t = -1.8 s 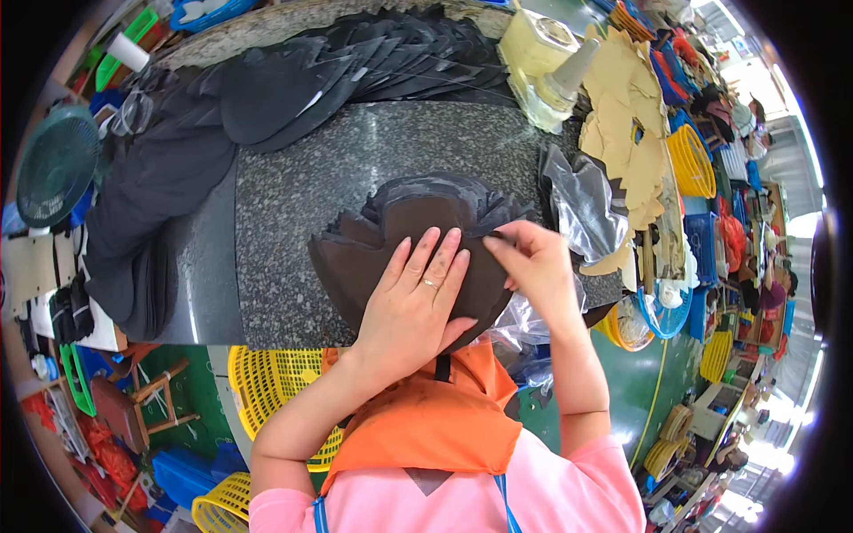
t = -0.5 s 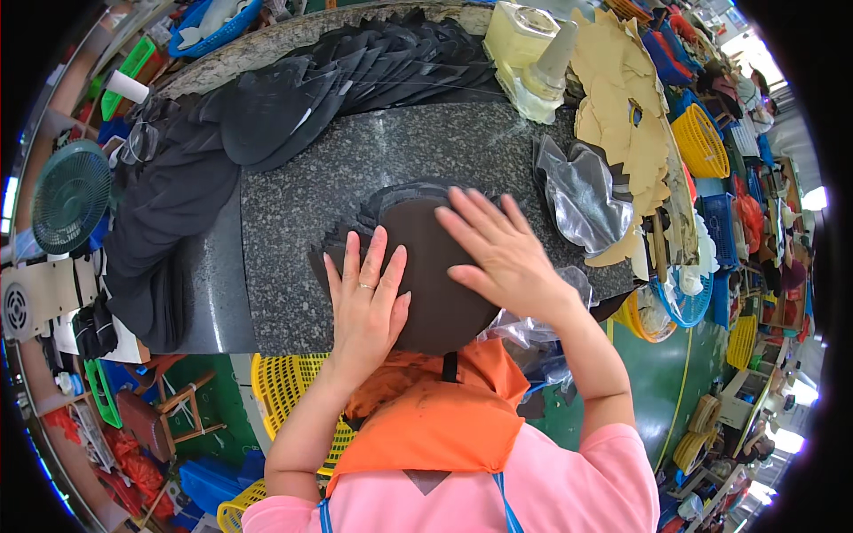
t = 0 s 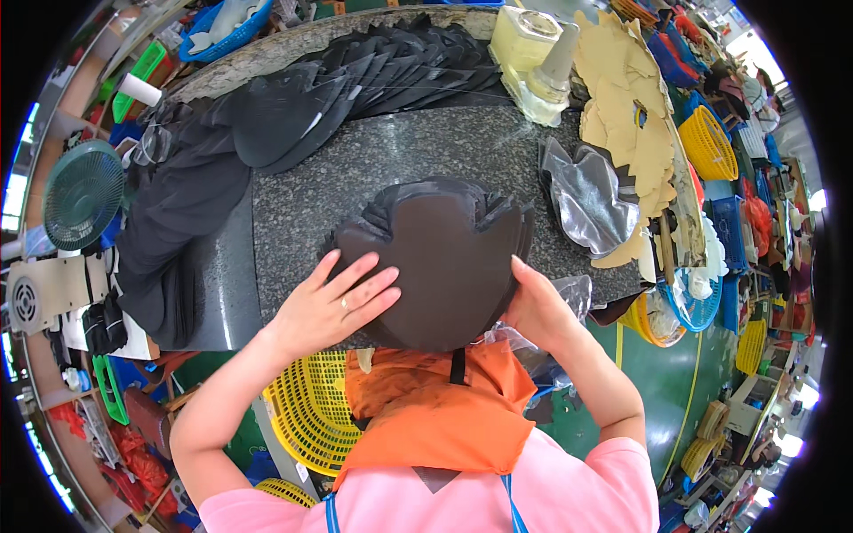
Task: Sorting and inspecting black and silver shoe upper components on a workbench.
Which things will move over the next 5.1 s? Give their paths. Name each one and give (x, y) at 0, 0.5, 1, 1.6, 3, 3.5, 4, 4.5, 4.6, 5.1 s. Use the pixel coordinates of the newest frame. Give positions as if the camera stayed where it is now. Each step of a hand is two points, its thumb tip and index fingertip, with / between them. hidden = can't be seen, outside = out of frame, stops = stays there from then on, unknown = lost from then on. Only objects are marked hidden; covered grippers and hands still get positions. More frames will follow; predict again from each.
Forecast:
stack of dark shoe uppers: (433, 266) (401, 239) (437, 275) (350, 383) (326, 361) stops
black shoe upper with white toe patch: hidden hidden hidden hidden hidden hidden hidden (404, 253) (415, 265) (434, 266)
black shoe upper with white toe patch: hidden hidden hidden hidden hidden hidden hidden (373, 218) (319, 198) (250, 190)
left hand: (356, 314)/(390, 288) (356, 325)/(374, 284) (393, 313)/(391, 275) (321, 429)/(321, 396) (359, 381)/(356, 380) (288, 171)/(284, 132) (268, 150)/(270, 131) (336, 201)/(338, 185) (256, 177)/(254, 163) (450, 344)/(461, 321)
right hand: (517, 254)/(483, 257) (443, 235)/(428, 223) (488, 241)/(456, 251) (307, 374)/(311, 341) (541, 277)/(541, 254) (517, 350)/(507, 340) (450, 362)/(432, 339) (428, 289)/(422, 279) (441, 315)/(439, 304) (572, 249)/(572, 242)

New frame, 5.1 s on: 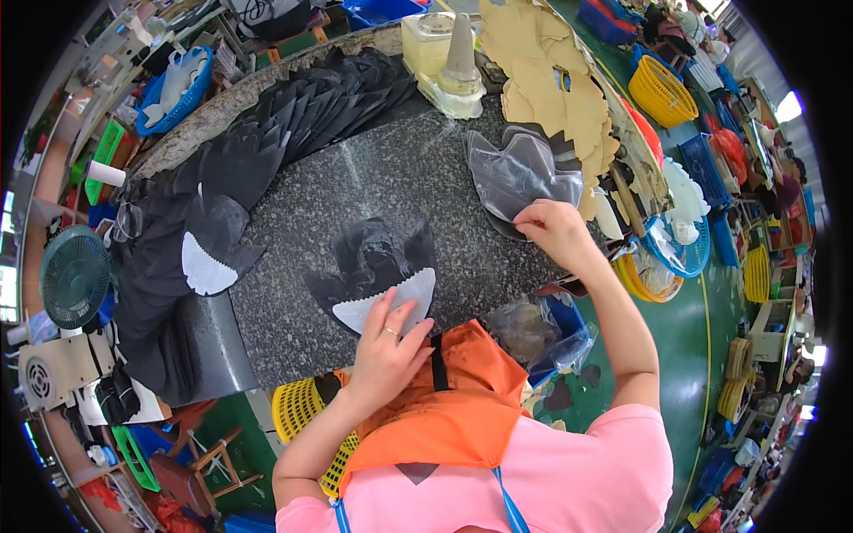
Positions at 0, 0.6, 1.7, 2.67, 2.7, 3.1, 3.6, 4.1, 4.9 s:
black shoe upper with white toe patch: (377, 277) (327, 271) (327, 271) (327, 271) (327, 271) (327, 271) (327, 271) hidden hidden
dark brown lining piece: (520, 180) (456, 247) (391, 291) (366, 260) (385, 271) (407, 302) (380, 292) (378, 284) (372, 285)
clear plastic backing film: (520, 180) (452, 246) (455, 296) (515, 366) (515, 366) hidden hidden hidden hidden
left hand: (423, 349)/(425, 324) (420, 291)/(416, 284) (333, 259)/(341, 256) (388, 303)/(390, 293) (410, 326)/(413, 312) (350, 336)/(383, 319) (338, 306)/(328, 315) (425, 327)/(399, 278) (218, 295)/(209, 268)
right hand: (522, 228)/(521, 222) (435, 291)/(431, 290) (490, 278)/(479, 267) (462, 338)/(428, 318) (449, 306)/(416, 306) (437, 288)/(421, 265) (424, 273)/(423, 264) (426, 256)/(433, 247) (374, 300)/(357, 249)

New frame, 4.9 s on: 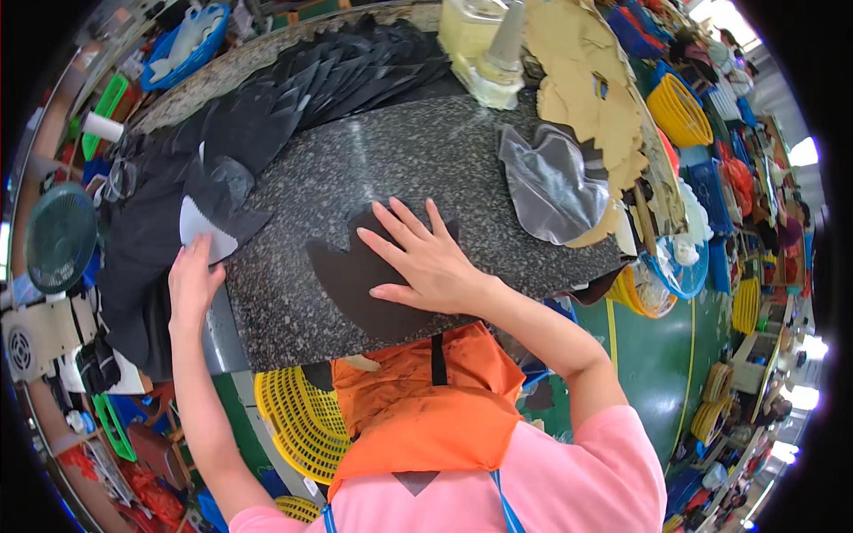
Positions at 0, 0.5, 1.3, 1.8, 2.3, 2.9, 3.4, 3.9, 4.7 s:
black shoe upper with white toe patch: (220, 211) (387, 263) (400, 272) stops
dark brown lining piece: (553, 184) (551, 178) (458, 256) (440, 247) (527, 297) (494, 292) (504, 303) (420, 311) (386, 286)
clear plastic backing film: hidden (551, 178) (458, 256) (441, 247) (550, 288) (540, 284) (550, 283) (536, 329) hidden
left hand: (211, 265)/(203, 235) (416, 323)/(419, 300) (408, 279)/(414, 267) (399, 264)/(404, 262) (387, 260)/(390, 244) (487, 334)/(506, 309) (481, 344)/(482, 337) (390, 282)/(394, 253) (342, 286)/(329, 296)
right hand: (383, 289)/(373, 233) (548, 236)/(546, 232) (430, 290)/(429, 291) (434, 272)/(446, 249) (567, 271)/(564, 268) (574, 253)/(571, 252) (575, 256)/(573, 251) (556, 294)/(552, 264) (419, 248)/(436, 243)

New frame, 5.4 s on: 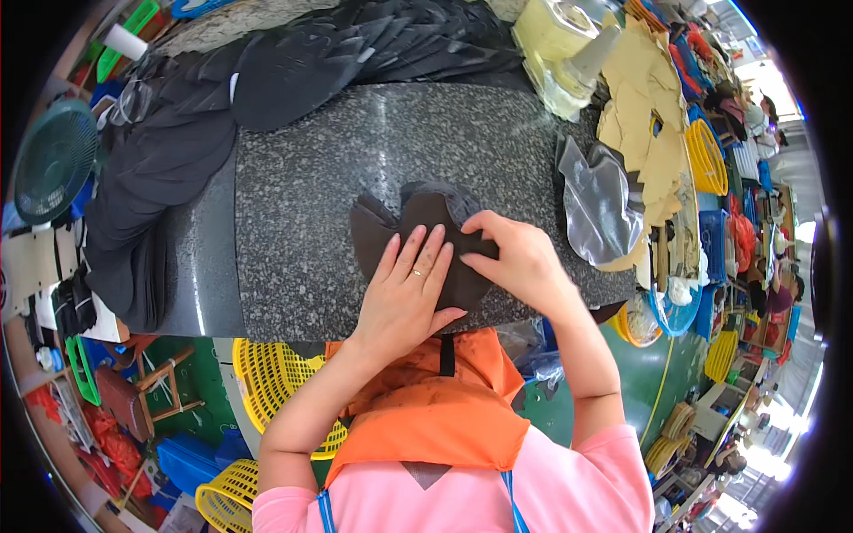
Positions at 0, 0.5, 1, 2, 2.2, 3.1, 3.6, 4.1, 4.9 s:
dark brown lining piece: (426, 251) (453, 261) (423, 262) hidden hidden hidden hidden hidden hidden
black shoe upper with white toe patch: hidden hidden (356, 124) (437, 244) (444, 232) stops
dark brown lining piece: (600, 203) (600, 203) (600, 203) (603, 205) (520, 304) (522, 257) (464, 272) (472, 273) (474, 287)
clear plastic backing film: hidden hidden hidden (601, 203) (521, 304) (525, 258) (493, 278) (525, 287) (585, 309)
left hand: (453, 303)/(450, 252) (434, 264)/(453, 217) (325, 131)/(335, 117) (443, 324)/(465, 300) (496, 297)/(497, 270) (467, 277)/(473, 273) (415, 242)/(428, 239) (420, 224)/(431, 226) (418, 298)/(420, 277)
right hand: (473, 246)/(480, 224) (526, 224)/(534, 201) (448, 214)/(428, 181) (588, 254)/(584, 250) (512, 273)/(504, 274) (484, 296)/(475, 295) (478, 287)/(495, 297) (559, 276)/(558, 265) (529, 306)/(509, 278)

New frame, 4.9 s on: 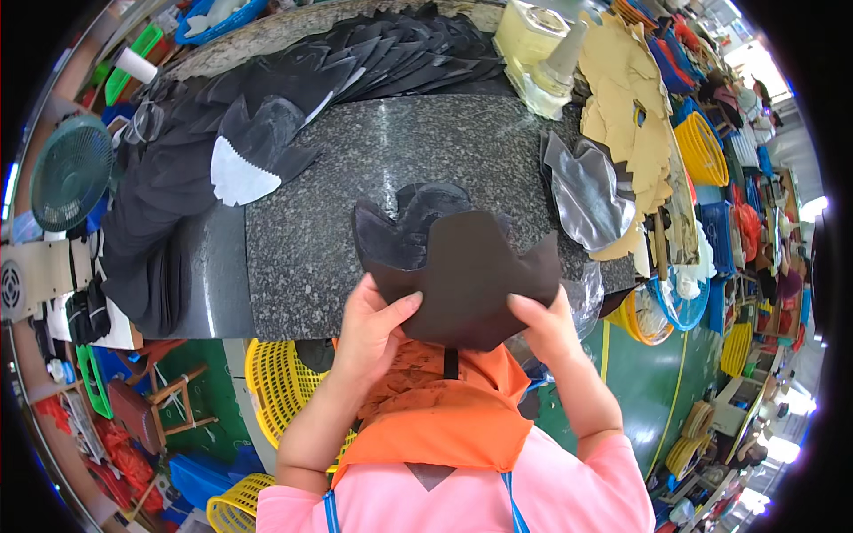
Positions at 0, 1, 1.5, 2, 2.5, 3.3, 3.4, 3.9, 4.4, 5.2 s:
black shoe upper with white toe patch: (257, 153) (257, 153) (260, 147) (431, 249) (427, 240) stops
dark brown lining piece: (467, 280) (433, 262) (425, 257) hidden hidden hidden hidden hidden hidden hidden
dark brown lining piece: (589, 192) (589, 192) (589, 192) (585, 189) (538, 241) (493, 253) (453, 262) (451, 252) (496, 236) (487, 300)
clear plastic backing film: hidden hidden hidden (585, 189) (539, 241) (494, 253) (455, 262) (454, 252) (504, 233) (577, 300)
left hand: (414, 293)/(416, 275) (450, 296)/(450, 235) (257, 196)/(250, 152) (439, 303)/(453, 272) (496, 294)/(499, 263) (460, 263)/(462, 251) (414, 240)/(422, 234) (422, 256)/(425, 237) (458, 258)/(456, 251) (504, 385)/(508, 333)
right hand: (520, 294)/(501, 271) (489, 244)/(498, 247) (559, 239)/(573, 221) (574, 243)/(576, 234) (514, 262)/(510, 260) (471, 272)/(479, 282) (493, 269)/(501, 282) (483, 268)/(506, 250) (475, 259)/(487, 243) (542, 266)/(486, 279)

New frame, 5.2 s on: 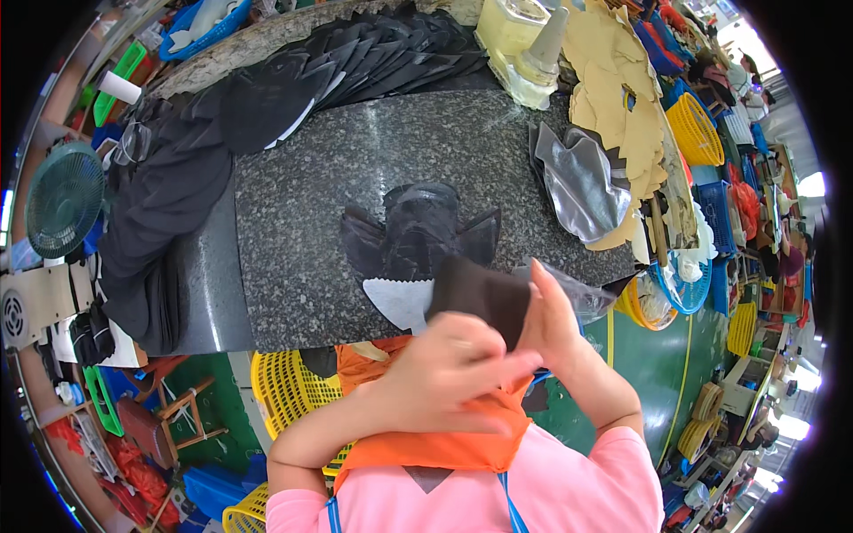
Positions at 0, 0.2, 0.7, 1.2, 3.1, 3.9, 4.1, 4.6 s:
dark brown lining piece: (480, 300) (484, 289) (424, 278) (429, 268) hidden hidden hidden hidden
black shoe upper with white toe patch: hidden hidden hidden hidden (432, 250) (438, 233) stops
black shoe upper with white toe patch: hidden hidden hidden hidden (229, 155) (262, 175) stops
dark brown lining piece: (581, 184) (581, 184) (581, 184) (581, 184) (581, 184) (548, 214) (548, 223) (532, 214)
left hand: (500, 385)/(500, 334) (411, 318)/(438, 284) (365, 275)/(348, 244) (382, 269)/(375, 238) (196, 160)/(187, 149) (505, 267)/(509, 235) (509, 233)/(508, 220) (475, 235)/(479, 224)
right hand: (535, 261)/(480, 277) (550, 292)/(495, 265) (472, 280)/(475, 269) (469, 258)/(481, 250) (441, 313)/(437, 298) (525, 233)/(517, 234) (519, 232)/(513, 231) (489, 239)/(490, 247)

